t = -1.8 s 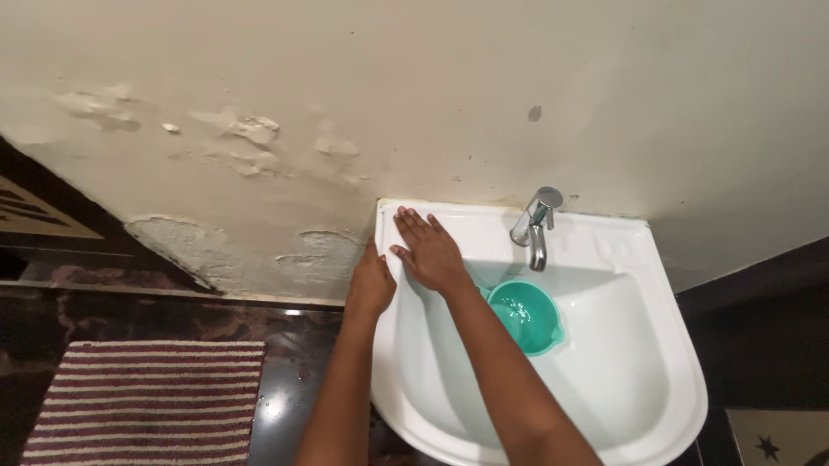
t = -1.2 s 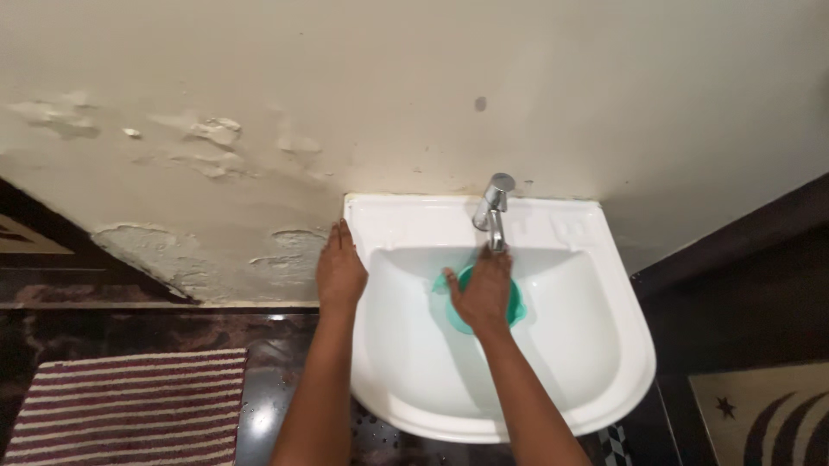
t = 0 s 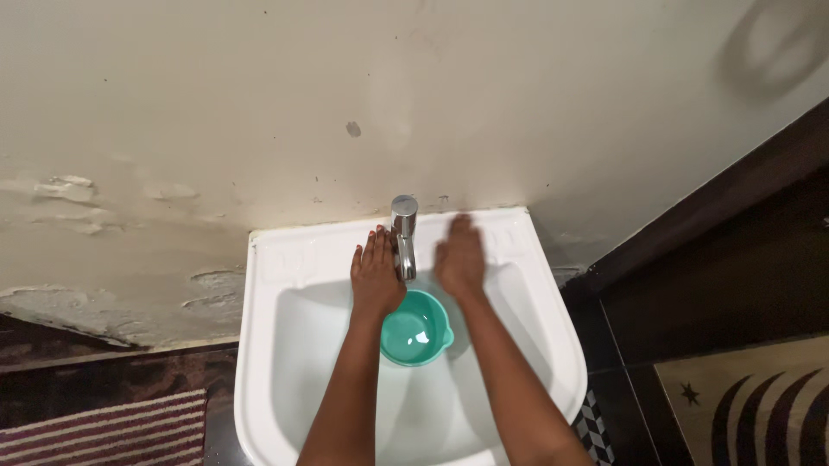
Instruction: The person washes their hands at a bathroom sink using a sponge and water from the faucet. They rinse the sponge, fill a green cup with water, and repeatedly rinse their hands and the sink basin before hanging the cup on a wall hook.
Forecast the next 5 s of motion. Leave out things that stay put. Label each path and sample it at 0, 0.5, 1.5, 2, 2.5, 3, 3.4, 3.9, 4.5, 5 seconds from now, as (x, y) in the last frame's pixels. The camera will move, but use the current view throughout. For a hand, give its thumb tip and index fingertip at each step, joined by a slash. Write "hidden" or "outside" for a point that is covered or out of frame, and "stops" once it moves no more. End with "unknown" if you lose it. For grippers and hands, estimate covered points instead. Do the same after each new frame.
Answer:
left hand: (394, 273)/(385, 234) (392, 274)/(383, 236) (440, 287)/(411, 260) (472, 264)/(472, 235) (472, 262)/(476, 231) (508, 252)/(504, 221) (511, 247)/(509, 216) (512, 245)/(511, 212) (552, 339)/(551, 302) (553, 365)/(538, 326)
right hand: (440, 243)/(458, 219) (443, 232)/(476, 211) (480, 247)/(502, 226) (496, 272)/(516, 247) (504, 218)/(510, 218) (504, 229)/(503, 237) (523, 278)/(521, 266) (513, 242)/(498, 245) (555, 326)/(539, 320) (546, 329)/(538, 327)

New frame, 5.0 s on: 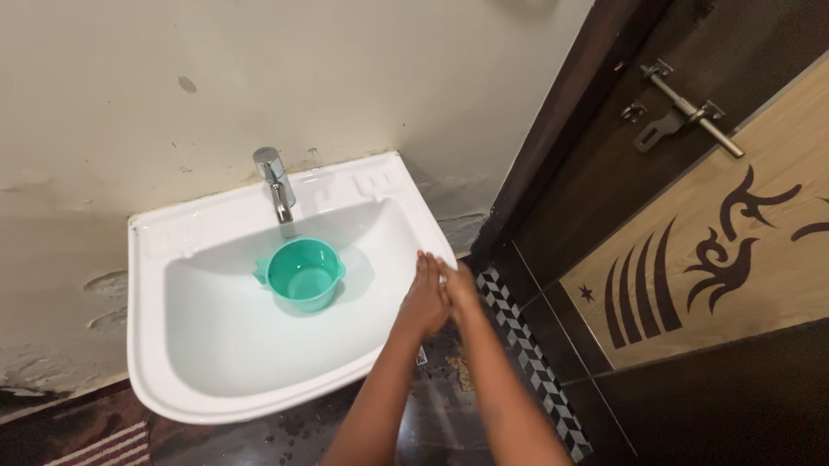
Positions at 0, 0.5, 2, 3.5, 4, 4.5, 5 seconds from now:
green plastic mug: (304, 274) (304, 274) (304, 274) (304, 274) (316, 270) (260, 309) (305, 286)
left hand: (442, 282)/(427, 256) (433, 306)/(427, 284) (170, 419)/(222, 370) (186, 368)/(153, 358) (190, 380)/(140, 356) (200, 341)/(171, 305) (224, 372)/(212, 355)
right hand: (439, 260)/(437, 262) (445, 273)/(440, 271) (239, 411)/(221, 374) (246, 400)/(223, 374) (322, 312)/(315, 289) (280, 321)/(284, 325) (343, 300)/(336, 305)

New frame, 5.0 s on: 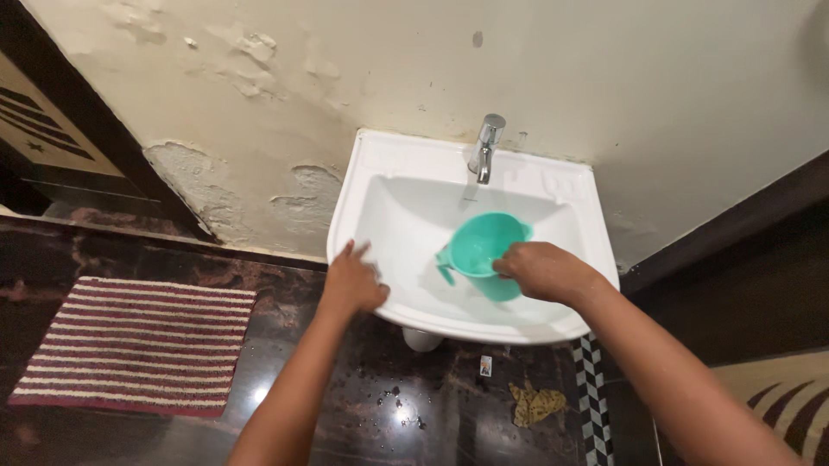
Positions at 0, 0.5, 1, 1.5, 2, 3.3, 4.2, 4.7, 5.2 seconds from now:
green plastic mug: (486, 249) (503, 273) (530, 257) (535, 259) (511, 248) (286, 283) (382, 233) (310, 234) (276, 227)
left hand: (383, 286)/(373, 269) (449, 301)/(448, 295) (483, 245)/(464, 232) (548, 253)/(519, 233) (488, 238)/(461, 248) (265, 282)/(250, 296) (387, 222)/(359, 215) (286, 233)/(270, 248) (256, 231)/(242, 246)
right hand: (518, 274)/(507, 276) (531, 294)/(521, 297) (544, 280)/(540, 270) (550, 268)/(542, 261) (528, 291)/(529, 275) (397, 284)/(401, 283) (430, 210)/(416, 202) (361, 301)/(356, 261) (340, 249)/(356, 214)

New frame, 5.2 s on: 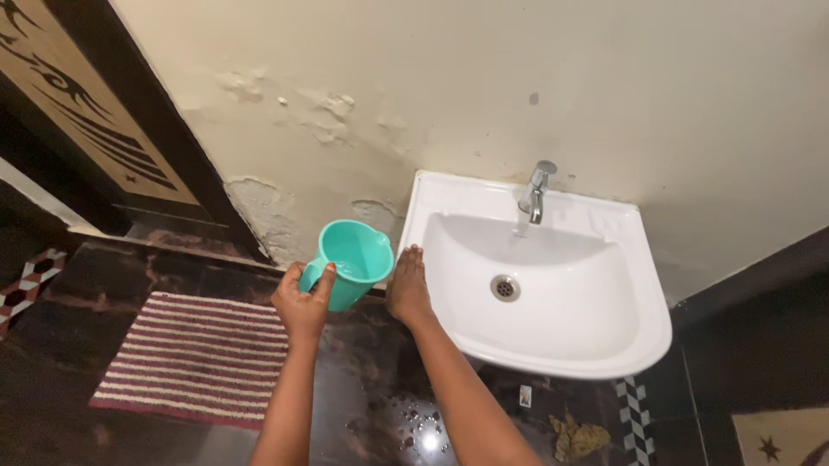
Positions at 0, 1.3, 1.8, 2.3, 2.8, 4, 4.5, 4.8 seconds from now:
green plastic mug: (351, 263) (387, 221) (399, 212) (427, 193) (441, 211) (518, 278) (517, 280) (507, 289)
left hand: (332, 265)/(318, 278) (376, 214)/(356, 225) (391, 208)/(372, 212) (443, 206)/(429, 194) (459, 221)/(443, 211) (494, 272)/(491, 280) (493, 272)/(490, 280) (491, 276)/(486, 284)
right hand: (394, 280)/(409, 248) (395, 252)/(409, 219) (430, 235)/(459, 214) (421, 227)/(447, 207) (466, 236)/(494, 211) (560, 190)/(553, 192) (551, 229)/(543, 228) (517, 254)/(508, 254)

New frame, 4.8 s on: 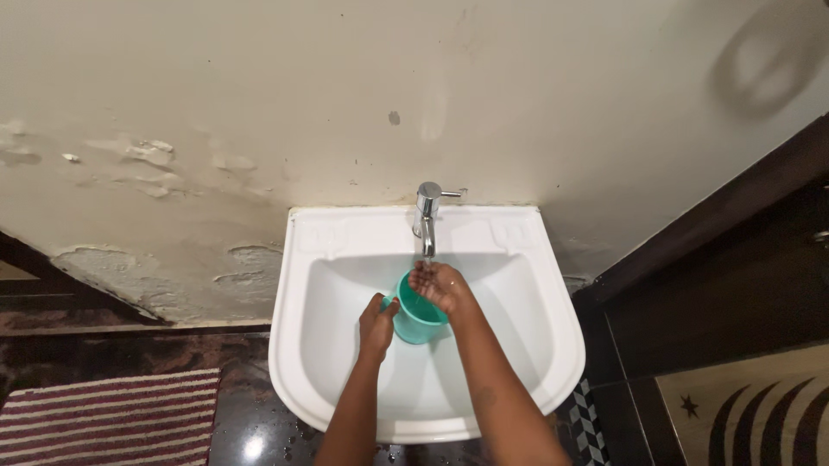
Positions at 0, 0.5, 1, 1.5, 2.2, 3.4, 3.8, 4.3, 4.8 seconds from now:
left hand: (396, 303)/(393, 312) (388, 297)/(391, 286) (357, 307)/(361, 288) (307, 308)/(291, 275) (305, 311)/(290, 276) (425, 252)/(412, 244) (437, 231)/(425, 244) stops
right hand: (427, 265)/(417, 268) (431, 266)/(423, 267) (362, 277)/(355, 276) (276, 262)/(299, 233) (294, 264)/(312, 232) (497, 249)/(499, 238) (473, 257)/(479, 233) (468, 227)/(501, 212) (453, 243)/(450, 240)

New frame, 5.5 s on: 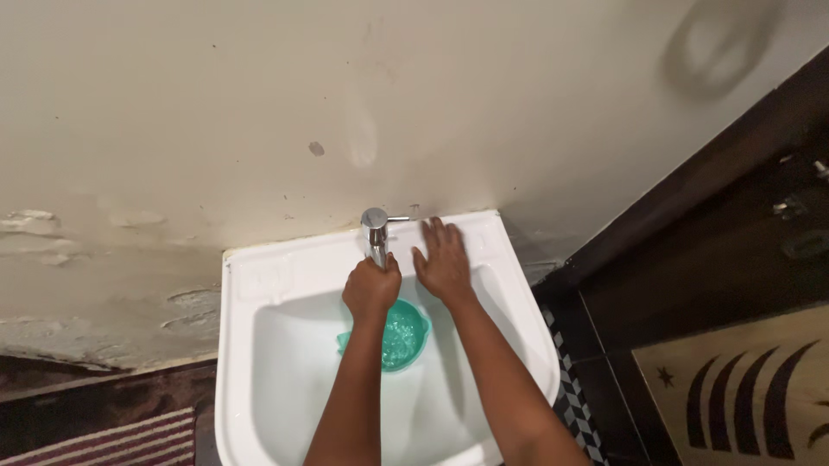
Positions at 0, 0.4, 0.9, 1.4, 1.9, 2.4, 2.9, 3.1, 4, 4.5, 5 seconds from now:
green plastic mug: (395, 335) (395, 335) (395, 335) (395, 335) (395, 335) (395, 335) (395, 335) (395, 335) (395, 337) (377, 346) (374, 361)
left hand: (391, 259)/(382, 274) (391, 260)/(383, 275) (392, 261)/(383, 274) (352, 322)/(349, 320) (267, 347)/(255, 306) (260, 346)/(250, 311) (263, 343)/(249, 308) (264, 341)/(249, 305) (374, 334)/(361, 309) (355, 345)/(347, 321) (342, 355)/(340, 324)
right hand: (412, 250)/(430, 223) (446, 279)/(486, 258) (428, 259)/(442, 234) (390, 309)/(387, 310) (262, 343)/(263, 323) (241, 303)/(265, 269) (263, 304)/(278, 267) (319, 289)/(341, 252) (411, 232)/(405, 206) (426, 284)/(424, 280) (439, 342)/(433, 329)

